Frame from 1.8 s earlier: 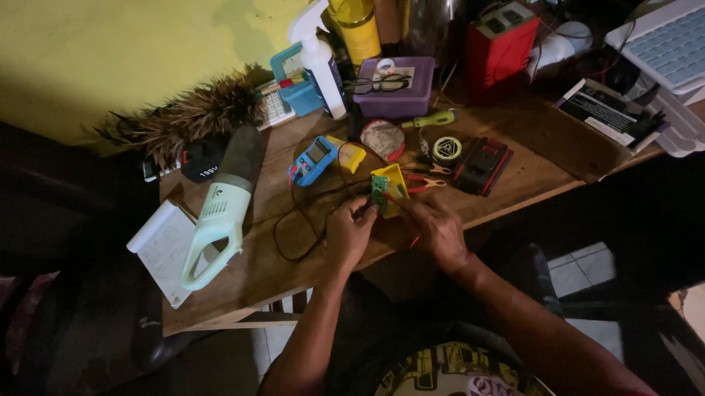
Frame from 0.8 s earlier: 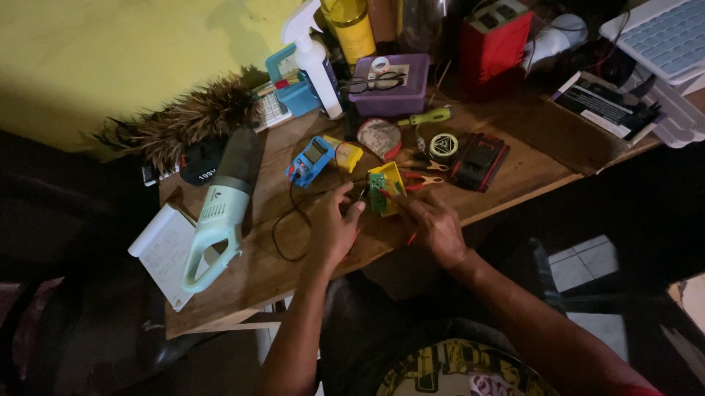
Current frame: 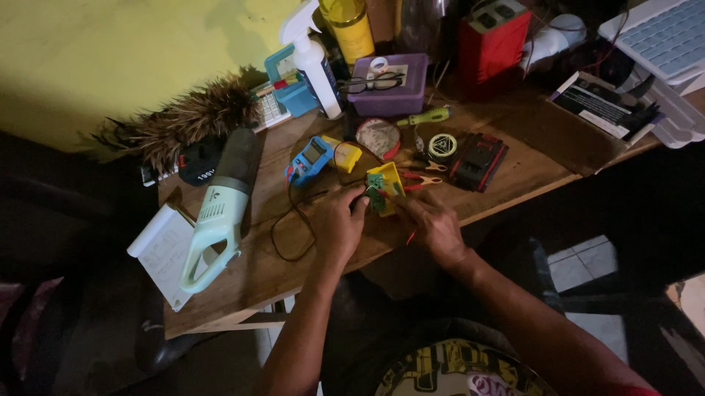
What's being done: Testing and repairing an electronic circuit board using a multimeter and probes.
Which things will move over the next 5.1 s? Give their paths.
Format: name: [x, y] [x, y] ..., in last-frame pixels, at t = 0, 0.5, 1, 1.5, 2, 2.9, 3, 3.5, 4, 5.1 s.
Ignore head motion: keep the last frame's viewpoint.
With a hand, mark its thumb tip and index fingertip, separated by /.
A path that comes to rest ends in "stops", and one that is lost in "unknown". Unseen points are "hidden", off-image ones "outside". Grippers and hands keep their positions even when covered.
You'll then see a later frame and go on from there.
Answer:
red multimeter probe: [391, 198] [393, 200] [392, 200] [391, 199] [393, 200] [422, 188] [423, 187] [423, 186] [420, 189] [404, 195]
right hand: [401, 215]/[394, 194] [403, 217]/[394, 195] [402, 217]/[393, 195] [402, 220]/[394, 199] [403, 220]/[396, 199] [422, 207]/[423, 183] [423, 202]/[424, 185] [422, 195]/[428, 181] [422, 198]/[425, 183] [407, 201]/[402, 190]

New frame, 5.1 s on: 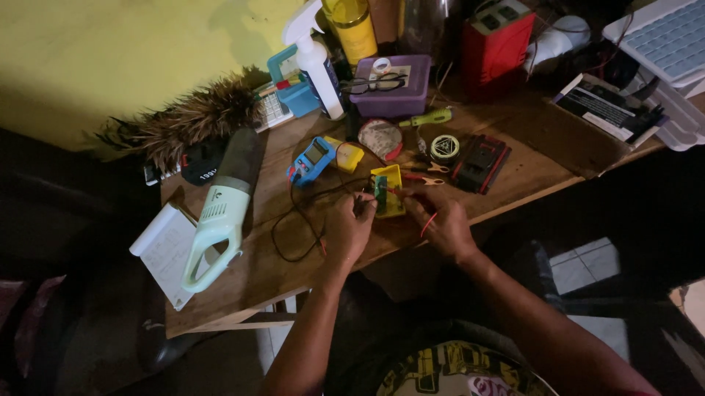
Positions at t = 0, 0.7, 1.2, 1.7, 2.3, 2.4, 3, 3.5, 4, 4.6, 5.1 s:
red multimeter probe: [405, 195] [406, 195] [405, 197] [404, 196] [404, 196] [405, 197] [404, 199] [421, 191] [428, 181] [420, 184] [424, 190]
black multimeter probe: [358, 202] [359, 202] [357, 189] [363, 190] [365, 190] [366, 190] [367, 192] [346, 189] [365, 201] [349, 198] [346, 196]
left hand: [374, 201]/[369, 201] [375, 202]/[371, 202] [360, 193]/[353, 178] [371, 188]/[367, 176] [373, 190]/[369, 173] [374, 190]/[370, 172] [374, 191]/[368, 177] [356, 184]/[350, 175] [382, 200]/[361, 192] [364, 195]/[357, 198] [362, 192]/[344, 192]
right hand: [409, 201]/[404, 190] [407, 203]/[404, 190] [405, 204]/[401, 191] [405, 204]/[400, 192] [404, 204]/[402, 191] [404, 205]/[402, 192] [404, 209]/[404, 193] [425, 200]/[424, 191] [428, 205]/[428, 186] [422, 193]/[423, 186] [420, 196]/[419, 189]

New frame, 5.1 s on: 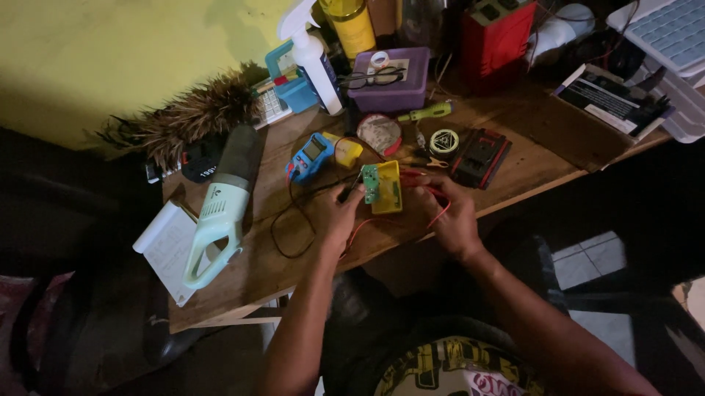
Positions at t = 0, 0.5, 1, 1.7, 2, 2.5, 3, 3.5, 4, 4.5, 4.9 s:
red multimeter probe: [425, 185] [420, 189] [411, 198] [395, 214] [394, 216] [394, 216] [394, 216] [395, 218] stops
black multimeter probe: [347, 191] [345, 186] [354, 192] [351, 194] [351, 195] [351, 197] [350, 223] [357, 228] stops
left hand: [362, 187]/[345, 187] [360, 182]/[362, 186] [369, 186]/[364, 184] [366, 189]/[361, 188] [367, 189]/[364, 186] [367, 190]/[357, 190] [360, 216]/[355, 216] [366, 220]/[360, 219] [366, 220]/[360, 222] [368, 222]/[361, 223] [369, 224]/[362, 230]
right hand: [420, 191]/[420, 184] [423, 219]/[422, 194] [415, 207]/[413, 192] [399, 239]/[389, 208] [393, 231]/[387, 208] [391, 229]/[385, 207] [394, 238]/[389, 210] stops

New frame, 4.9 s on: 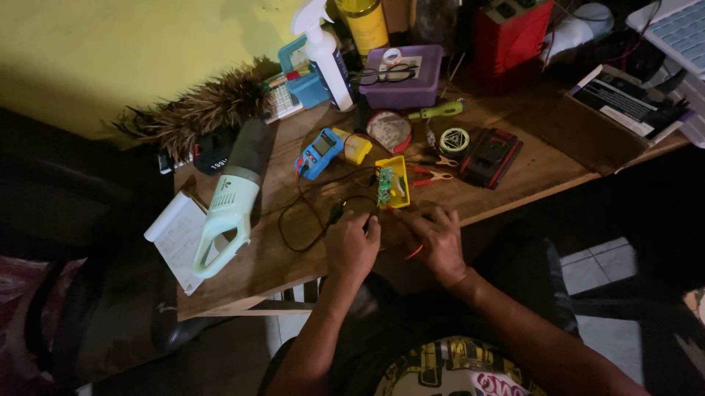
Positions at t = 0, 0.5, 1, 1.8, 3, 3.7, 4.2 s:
small green circuit board: [384, 185] [384, 185] [384, 185] [384, 185] [384, 185] [387, 178] [376, 172]
red multimeter probe: [402, 217] [401, 215] [401, 215] [402, 216] [402, 217] [425, 214] [426, 207]
black multimeter probe: [368, 222] [366, 219] [368, 220] [369, 219] [370, 217] [369, 197] [346, 192]
left hand: [376, 217]/[369, 223] [373, 213]/[366, 216] [375, 214]/[368, 218] [374, 215]/[367, 220] [376, 213]/[368, 219] [386, 198]/[369, 205] [366, 186]/[360, 194]
right hand: [401, 232]/[394, 208] [400, 238]/[396, 208] [401, 241]/[395, 208] [398, 245]/[395, 210] [401, 240]/[396, 208] [427, 217]/[424, 203] [429, 212]/[425, 199]

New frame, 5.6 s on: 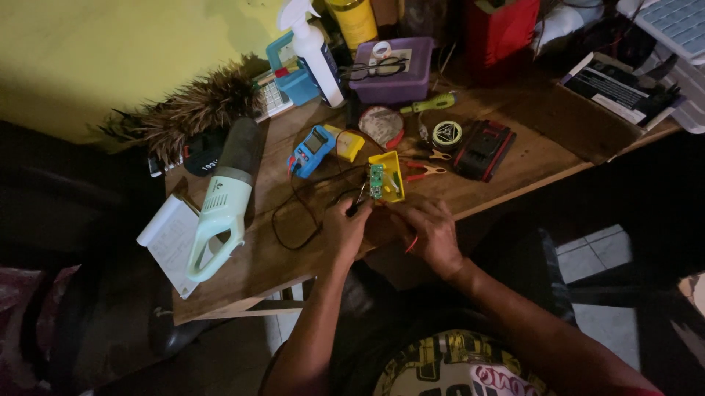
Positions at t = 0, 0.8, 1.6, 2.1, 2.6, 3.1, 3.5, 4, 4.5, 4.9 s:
small green circuit board: [376, 181] [374, 181] [374, 181] [374, 181] [374, 181] [372, 180] [376, 177] [376, 180] [380, 176] [392, 167]
red multimeter probe: [391, 209] [392, 208] [391, 209] [392, 210] [393, 209] [425, 191] [422, 194] [422, 195] [414, 176] [422, 164]
black multimeter probe: [355, 205] [358, 208] [357, 218] [358, 217] [349, 210] [336, 199] [346, 191] [358, 191] [371, 194] [352, 190]
left hand: [370, 202]/[367, 200] [359, 206]/[357, 205] [365, 210]/[360, 213] [367, 210]/[360, 215] [355, 208]/[345, 205] [365, 196]/[348, 192] [370, 192]/[353, 193] [388, 195]/[366, 195] [387, 200]/[374, 196] [366, 196]/[358, 194]
right hand: [398, 225]/[391, 204] [398, 230]/[388, 201] [395, 225]/[388, 204] [398, 235]/[390, 206] [399, 236]/[393, 205] [421, 222]/[427, 198] [417, 227]/[420, 200] [414, 234]/[417, 199] [397, 196]/[400, 181] [403, 188]/[405, 176]

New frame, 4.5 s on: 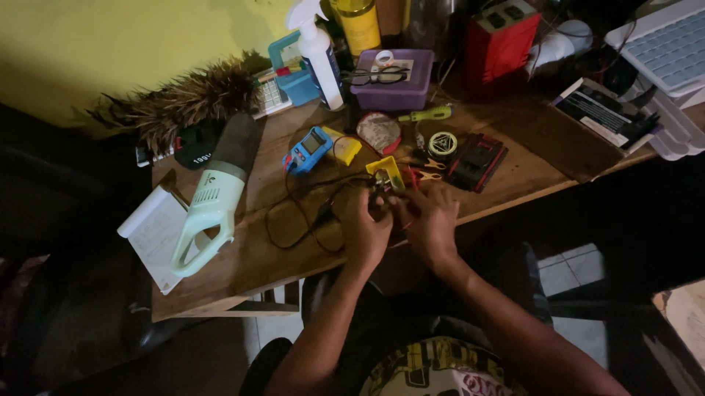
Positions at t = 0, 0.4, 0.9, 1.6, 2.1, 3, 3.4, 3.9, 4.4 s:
small green circuit board: [381, 183] [394, 174] [414, 160] [517, 115] [596, 127] [570, 131] [568, 125] [558, 127] [563, 129]
open yellow plastic case: [387, 175] [386, 190] [405, 198] [483, 161] [552, 162] [541, 163] [542, 156] [533, 160] [551, 155]
red multimeter probe: [415, 184] [424, 173] [429, 165] [526, 136] [599, 146] [587, 152] [588, 152] [586, 139] [590, 135]
black multimeter probe: [372, 199] [352, 194] [374, 163] [488, 94] [575, 99] [543, 96] [532, 94] [535, 104] [558, 104]
left hand: [388, 206]/[375, 201] [366, 201]/[358, 199] [403, 161]/[393, 157] [523, 108]/[497, 108] [601, 118]/[581, 113] [566, 114]/[548, 109] [563, 112]/[542, 102] [553, 124]/[537, 115] [567, 131]/[553, 112]
right hand: [397, 202]/[401, 188] [405, 194]/[407, 184] [430, 175]/[418, 176] [531, 141]/[511, 148] [607, 153]/[589, 141] [590, 162]/[576, 145] [573, 167]/[574, 148] [569, 164]/[572, 144] [578, 161]/[575, 138]

